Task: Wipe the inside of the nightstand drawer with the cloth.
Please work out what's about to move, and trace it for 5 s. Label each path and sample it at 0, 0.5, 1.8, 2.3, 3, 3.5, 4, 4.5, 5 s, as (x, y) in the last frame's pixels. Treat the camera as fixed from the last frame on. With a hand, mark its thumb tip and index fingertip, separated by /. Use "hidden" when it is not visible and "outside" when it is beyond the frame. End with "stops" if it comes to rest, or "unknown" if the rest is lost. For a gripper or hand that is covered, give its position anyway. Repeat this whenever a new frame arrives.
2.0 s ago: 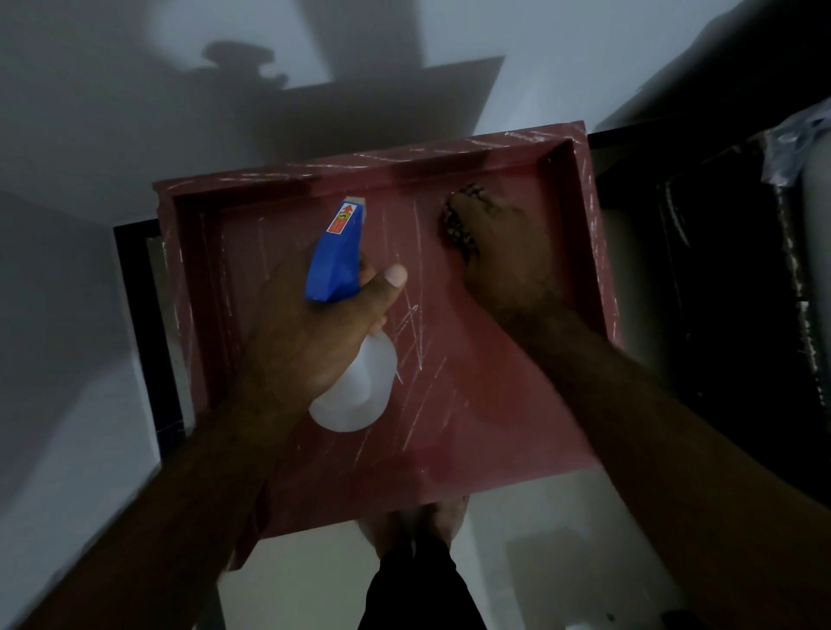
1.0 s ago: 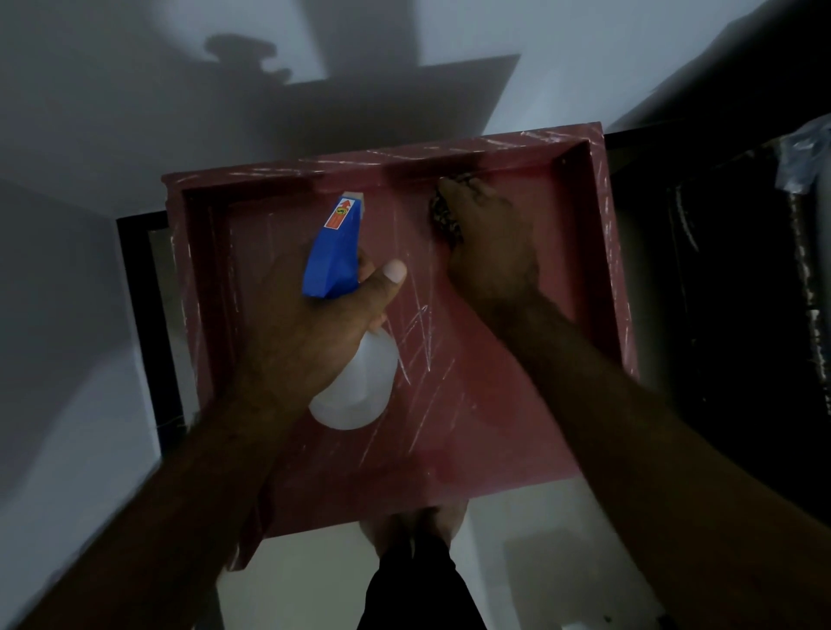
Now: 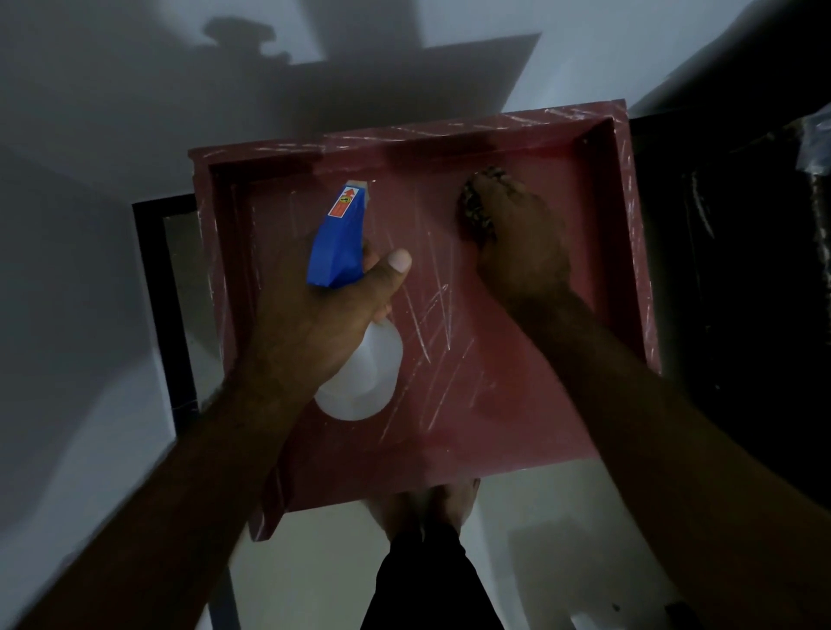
spray bottle with blue trigger head: (351, 305) (355, 327) (370, 392) (374, 419) (379, 454) (390, 513) (388, 591) (386, 593) outside
dark checkered cloth: (479, 204) (483, 225) (460, 304) (467, 326) (505, 352) (491, 385) (487, 408) (471, 440) (474, 446)
left hand: (399, 252)/(371, 276) (403, 272)/(373, 294) (426, 343)/(389, 354) (430, 370)/(392, 379) (439, 410)/(398, 413) (446, 472)/(405, 460) (446, 550)/(411, 535) (437, 557)/(400, 534) (420, 599)/(394, 583)
right hand: (491, 236)/(480, 182) (500, 261)/(483, 204) (488, 337)/(460, 286) (491, 364)/(464, 313) (508, 388)/(497, 336) (504, 424)/(487, 371) (504, 449)/(478, 398) (498, 479)/(465, 428) (491, 486)/(456, 446)

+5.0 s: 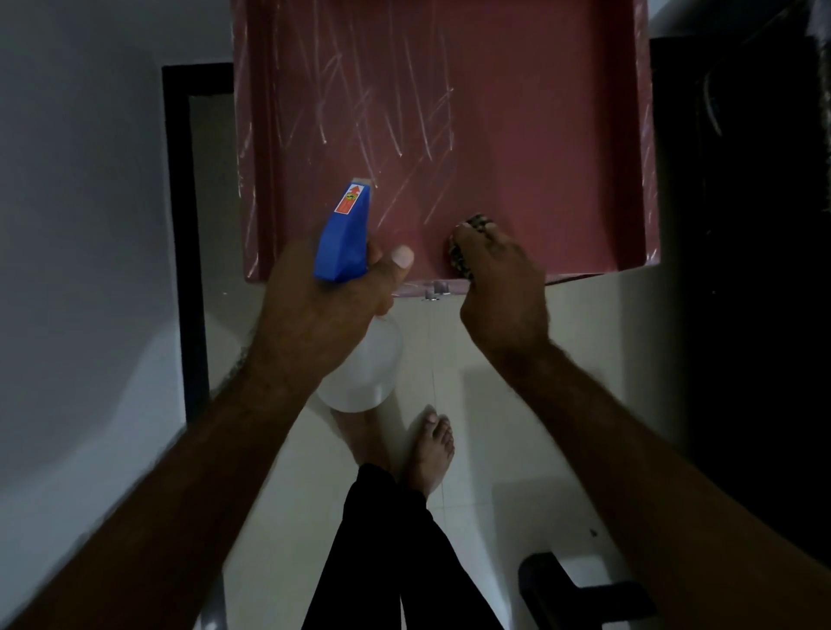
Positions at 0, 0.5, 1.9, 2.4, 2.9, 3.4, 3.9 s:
spray bottle with blue trigger head: (353, 300) (348, 319) (311, 305) (308, 285) (311, 265) (321, 230) (300, 186)
dark checkered cloth: (467, 246) (500, 234) (454, 233) (414, 248) (453, 217) (445, 204) (455, 194)
left hand: (402, 247)/(378, 268) (399, 276)/(370, 297) (366, 260)/(341, 275) (360, 237)/(336, 249) (367, 220)/(338, 235) (375, 179)/(340, 202) (356, 131)/(318, 161)
right hand: (480, 291)/(450, 245) (521, 268)/(507, 213) (474, 266)/(448, 224) (451, 280)/(418, 230) (467, 242)/(448, 208) (447, 234)/(429, 205) (469, 223)/(455, 177)

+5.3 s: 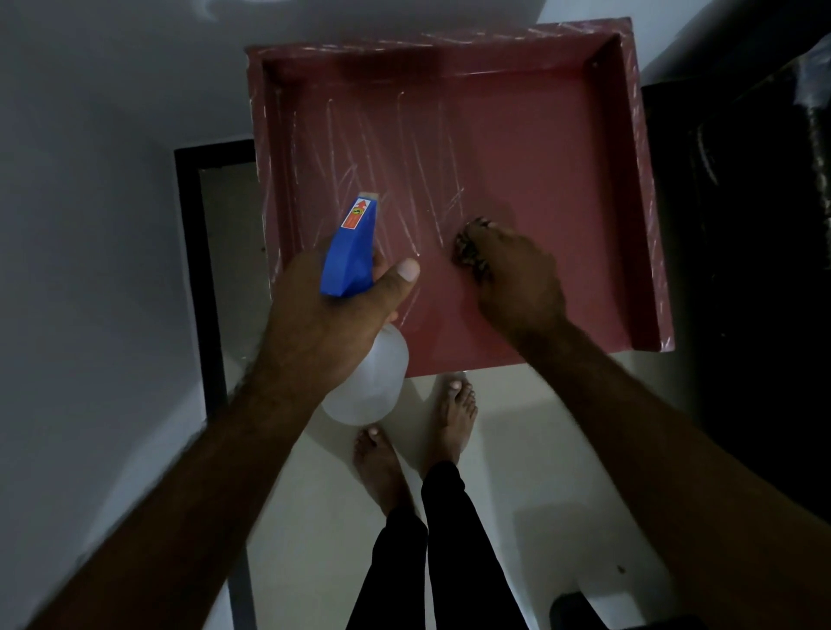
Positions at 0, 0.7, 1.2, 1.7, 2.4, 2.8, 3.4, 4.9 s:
spray bottle with blue trigger head: (358, 313) (344, 283) (349, 269) (355, 262) (353, 246) (355, 236) (353, 204) (346, 169)
dark checkered cloth: (471, 247) (434, 253) (448, 236) (445, 230) (440, 213) (458, 196) (420, 195) (416, 164)
left hand: (408, 266)/(373, 283) (387, 228)/(366, 245) (392, 216)/(371, 230) (400, 210)/(377, 224) (396, 195)/(376, 209) (395, 184)/(375, 203) (395, 154)/(375, 166) (385, 119)/(369, 131)
right hand: (490, 272)/(471, 236) (458, 281)/(430, 241) (467, 264)/(445, 221) (473, 253)/(449, 213) (457, 242)/(436, 200) (475, 223)/(455, 186) (434, 223)/(412, 188) (443, 194)/(418, 147)

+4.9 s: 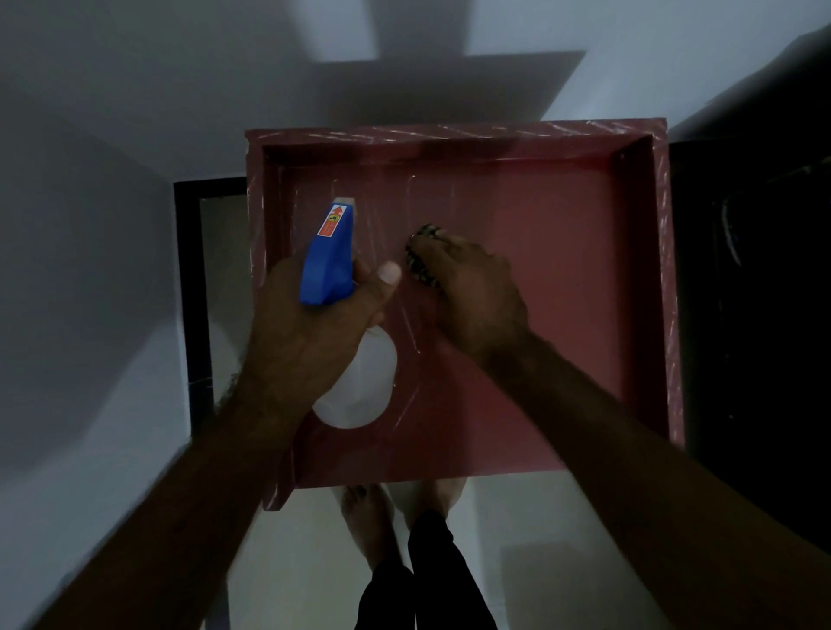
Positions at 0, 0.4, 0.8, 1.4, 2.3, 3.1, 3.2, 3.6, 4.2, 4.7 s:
spray bottle with blue trigger head: (343, 318) (337, 307) (334, 302) (336, 288) (307, 292) (283, 340) (282, 345) (283, 360) (285, 385) (287, 414)
dark checkered cloth: (423, 255) (418, 245) (434, 222) (429, 207) (392, 194) (395, 229) (418, 224) (396, 259) (431, 285) (452, 316)
left hand: (389, 262)/(370, 279) (388, 250)/(373, 266) (382, 246)/(367, 262) (384, 231)/(378, 241) (352, 233)/(331, 247) (324, 280)/(311, 296) (322, 286)/(309, 302) (328, 303)/(315, 316) (341, 327)/(328, 345) (340, 363)/(316, 373)
right hand: (449, 288)/(426, 238) (434, 280)/(417, 233) (448, 262)/(430, 208) (456, 240)/(436, 185) (409, 229)/(391, 170) (409, 259)/(392, 206) (436, 255)/(422, 201) (416, 291)/(397, 239) (453, 320)/(438, 266) (465, 345)/(454, 292)

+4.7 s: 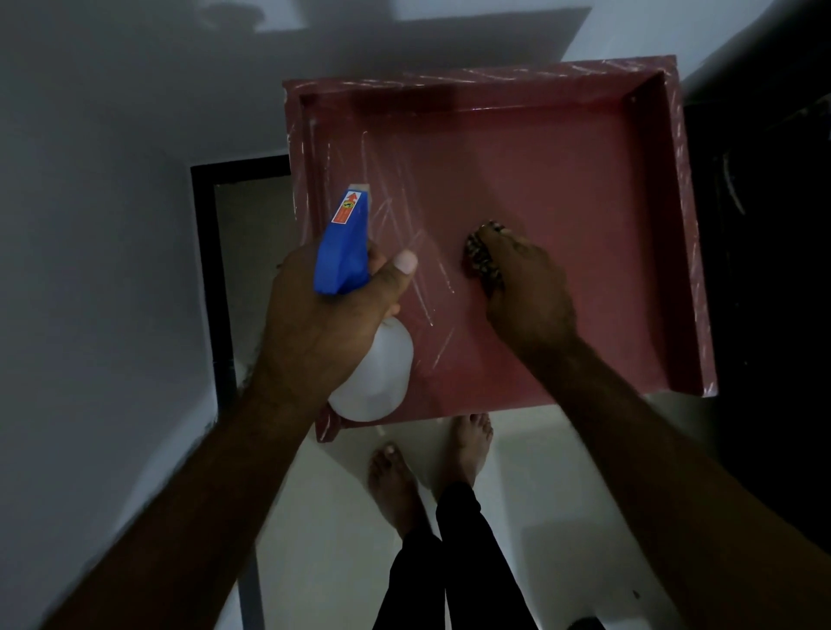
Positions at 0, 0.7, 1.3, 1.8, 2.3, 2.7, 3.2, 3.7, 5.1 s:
spray bottle with blue trigger head: (358, 308) (358, 369) (349, 389) (350, 400) (353, 427) (341, 472) (354, 514) (384, 516) (353, 506)
dark checkered cloth: (483, 255) (448, 301) (463, 323) (444, 351) (439, 373) (449, 384) (457, 423) (538, 366) (422, 367)
left hand: (406, 256)/(382, 271) (407, 318)/(380, 328) (396, 340)/(372, 348) (393, 349)/(369, 360) (395, 386)/(369, 373) (381, 425)/(358, 419) (398, 462)/(376, 463) (432, 478)/(404, 473) (394, 452)/(376, 465)
right hand: (497, 281)/(484, 232) (476, 334)/(454, 283) (480, 359)/(459, 308) (463, 386)/(439, 341) (463, 410)/(429, 368) (475, 424)/(442, 374) (484, 439)/(454, 398) (551, 389)/(546, 335) (455, 394)/(425, 353)

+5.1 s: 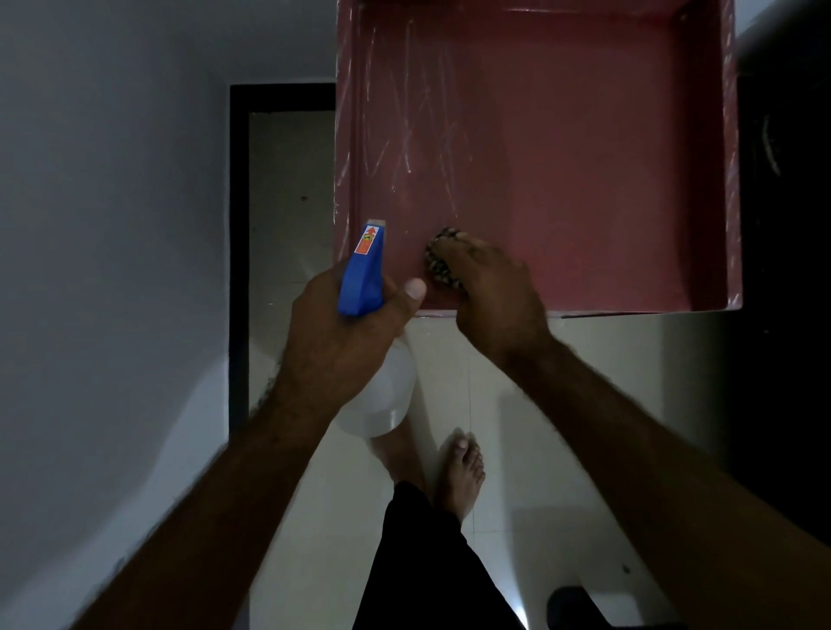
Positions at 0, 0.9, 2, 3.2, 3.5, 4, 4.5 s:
spray bottle with blue trigger head: (369, 331) (375, 272) (368, 225) (298, 148) (299, 137) (300, 133) (303, 143)
dark checkered cloth: (443, 258) (470, 216) (446, 197) (453, 155) (436, 171) (432, 158) (453, 143)
left hand: (416, 280)/(396, 296) (430, 221)/(402, 244) (427, 167)/(395, 194) (375, 105)/(340, 129) (377, 95)/(341, 121) (370, 98)/(345, 114) (360, 121)/(348, 121)
right hand: (472, 291)/(448, 243) (485, 248)/(470, 205) (466, 223)/(447, 189) (455, 177)/(449, 148) (452, 211)/(437, 156) (447, 182)/(436, 146) (464, 165)/(454, 129)

